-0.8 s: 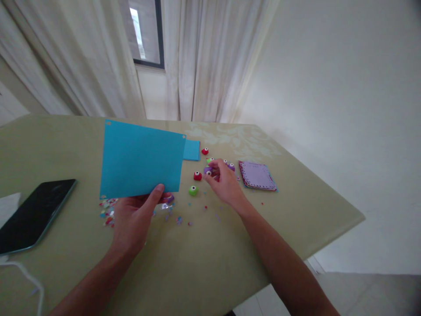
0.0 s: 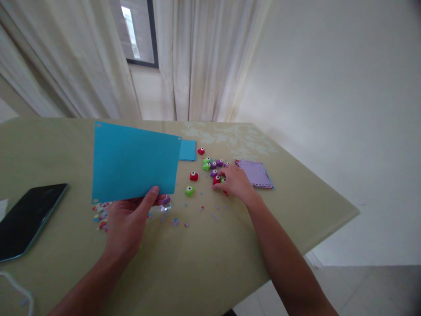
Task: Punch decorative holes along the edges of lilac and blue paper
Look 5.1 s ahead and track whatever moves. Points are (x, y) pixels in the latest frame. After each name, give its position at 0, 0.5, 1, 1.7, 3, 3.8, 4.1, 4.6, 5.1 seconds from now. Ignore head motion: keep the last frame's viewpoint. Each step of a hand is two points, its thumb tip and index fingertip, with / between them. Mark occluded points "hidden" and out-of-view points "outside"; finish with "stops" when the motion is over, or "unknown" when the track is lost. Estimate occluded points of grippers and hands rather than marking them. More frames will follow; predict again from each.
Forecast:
blue paper sheet: (136, 163) (138, 164) (139, 164) (143, 164) (147, 164) (149, 165) (152, 167) (151, 171) (153, 174)
green craft punch: (223, 181) (220, 173) (191, 183) (179, 189) (178, 195) (174, 196) stops
left hand: (160, 187)/(159, 193) (160, 188)/(158, 194) (161, 189)/(160, 196) (163, 189)/(164, 196) (163, 189)/(164, 196) (168, 191)/(168, 196) (169, 192)/(168, 197) (169, 192)/(168, 197) (170, 192)/(169, 193)
right hand: (215, 186)/(218, 179) (219, 178)/(219, 170) (187, 195)/(189, 180) (176, 201)/(178, 186) (174, 209)/(175, 192) (172, 207)/(175, 199) stops

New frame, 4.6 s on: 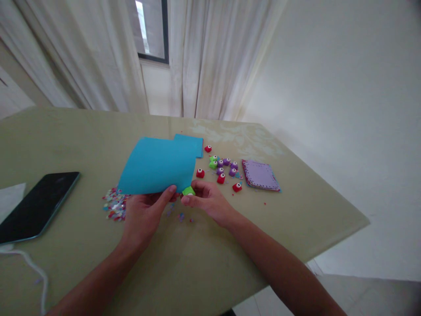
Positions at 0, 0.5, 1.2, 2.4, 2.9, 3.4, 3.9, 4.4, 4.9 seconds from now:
blue paper sheet: (160, 166) (162, 169) (163, 168) (157, 168) (120, 152) (137, 149) (183, 162) (186, 159) (189, 158)
green craft punch: (188, 191) (188, 191) (189, 191) (213, 180) (206, 188) (190, 192) hidden hidden hidden
green craft punch: (195, 188) (195, 188) (195, 188) (195, 188) (195, 188) (182, 189) hidden hidden hidden
left hand: (177, 187)/(175, 192) (178, 188)/(176, 188) (180, 188)/(178, 190) (166, 181)/(163, 185) (140, 167)/(135, 170) (147, 168)/(143, 175) (180, 184)/(174, 197) (189, 195)/(183, 203) (193, 202)/(186, 206)

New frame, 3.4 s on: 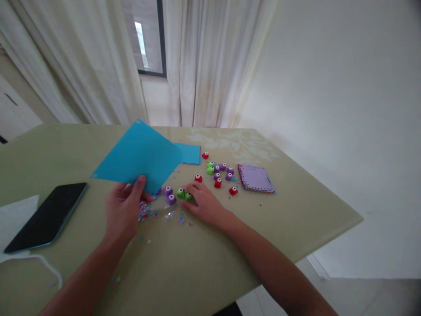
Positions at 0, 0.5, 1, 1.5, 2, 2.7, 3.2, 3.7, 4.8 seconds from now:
blue paper sheet: (139, 159) (181, 169) (183, 166) (186, 165) (188, 164) (214, 153) (229, 146) (233, 145) (165, 159)
green craft punch: (189, 197) hidden hidden hidden hidden (189, 197) (188, 196) (179, 189) (179, 190)
purple craft punch: (168, 191) (168, 191) (168, 191) (168, 191) (168, 191) (173, 190) (176, 186) hidden hidden
purple craft punch: (157, 189) (157, 189) (157, 189) (157, 189) (157, 189) (163, 187) (167, 186) hidden hidden
left hand: (149, 176)/(145, 183) (178, 189)/(173, 202) (187, 199)/(182, 207) (191, 204)/(184, 210) (193, 210)/(188, 208) (179, 201)/(174, 182) (194, 194)/(182, 179) (183, 187)/(180, 173) (165, 180)/(164, 190)
right hand: (180, 204)/(181, 190) (193, 179)/(198, 186) (196, 178)/(202, 190) (199, 178)/(204, 191) (202, 176)/(206, 189) (219, 164)/(223, 174) (232, 157)/(234, 169) (236, 155)/(237, 167) (198, 186)/(192, 177)

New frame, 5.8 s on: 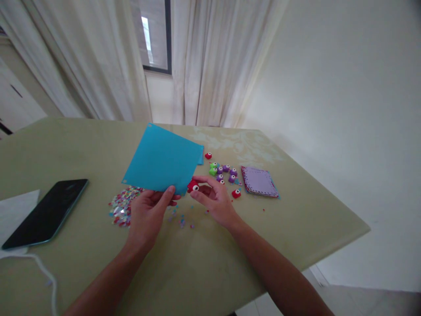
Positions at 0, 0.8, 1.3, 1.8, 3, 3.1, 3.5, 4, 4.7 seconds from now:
blue paper sheet: (162, 162) (172, 164) (172, 182) (173, 183) (159, 164) (155, 167) (153, 159) (149, 161) (155, 162)
red craft punch: (193, 187) (191, 191) (189, 195) (188, 197) (204, 188) (202, 189) (203, 187) (196, 190) (190, 191)
red craft punch: (222, 183) (222, 183) (222, 183) (222, 183) (222, 183) (222, 183) (222, 183) (222, 183) (213, 185)
left hand: (178, 187)/(173, 191) (182, 191)/(180, 196) (185, 193)/(183, 199) (185, 192)/(183, 200) (173, 186)/(168, 192) (169, 185)/(166, 190) (161, 180)/(156, 187) (158, 181)/(157, 190) (168, 184)/(165, 197)
right hand: (189, 193)/(190, 179) (191, 193)/(189, 190) (188, 195)/(190, 197) (187, 194)/(189, 198) (202, 193)/(199, 187) (201, 194)/(197, 189) (202, 191)/(198, 186) (195, 195)/(190, 184) (207, 190)/(207, 181)

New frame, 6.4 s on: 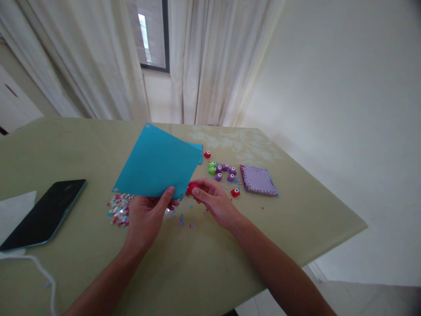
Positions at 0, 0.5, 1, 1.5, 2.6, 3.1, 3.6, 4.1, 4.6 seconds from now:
blue paper sheet: (159, 164) (171, 168) (172, 168) (173, 169) (159, 165) (156, 165) (159, 168) (163, 168) (169, 172)
red craft punch: (192, 189) (190, 193) (189, 196) (188, 196) (204, 187) (194, 190) stops
purple craft punch: (219, 176) (219, 176) (219, 176) (219, 176) (219, 176) (219, 177) (204, 184) (195, 188) (196, 187)
left hand: (176, 189)/(174, 198) (181, 193)/(179, 203) (184, 193)/(182, 201) (185, 194)/(184, 202) (175, 188)/(174, 199) (173, 186)/(171, 196) (175, 188)/(172, 200) (179, 192)/(177, 202) (184, 195)/(181, 203)
right hand: (191, 189)/(188, 186) (188, 196)/(189, 195) (187, 194)/(191, 199) (188, 192)/(193, 199) (203, 192)/(199, 184) (216, 179)/(214, 173) (199, 188)/(199, 180) (188, 194)/(193, 184) (189, 192)/(193, 184)

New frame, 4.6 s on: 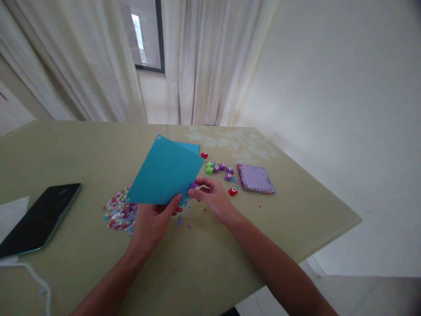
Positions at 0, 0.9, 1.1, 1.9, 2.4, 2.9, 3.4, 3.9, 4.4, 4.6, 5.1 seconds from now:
blue paper sheet: (166, 173) (171, 173) (172, 173) (168, 170) (165, 170) (164, 168) (152, 163) (152, 163) (152, 164) (158, 166) (172, 173)
red craft punch: (192, 190) (192, 190) (192, 190) (192, 190) (192, 190) (192, 190) (192, 190) (189, 188) (188, 180) hidden hidden
purple craft punch: (193, 187) (190, 193) (191, 192) (191, 192) (206, 183) (199, 189) (199, 189) (195, 175) (196, 175) (196, 175) hidden
green craft punch: (209, 170) (209, 170) (209, 170) (209, 170) (209, 170) (209, 171) (213, 197) (200, 200) (196, 194) (196, 187) (195, 190)
left hand: (182, 196)/(178, 204) (182, 197)/(181, 210) (182, 196)/(181, 212) (181, 194)/(179, 210) (173, 189)/(171, 201) (174, 188)/(173, 201) (169, 185)/(168, 198) (168, 186)/(166, 199) (168, 187)/(167, 198) (172, 189)/(171, 202) (178, 195)/(177, 208)
right hand: (186, 193)/(191, 185) (187, 191)/(192, 197) (187, 190)/(191, 197) (185, 196)/(189, 192) (204, 188)/(202, 179) (213, 177)/(207, 168) (211, 200)/(209, 195) (198, 205)/(190, 197) (191, 199)/(189, 192) (188, 194)/(194, 185) (187, 196)/(195, 196)

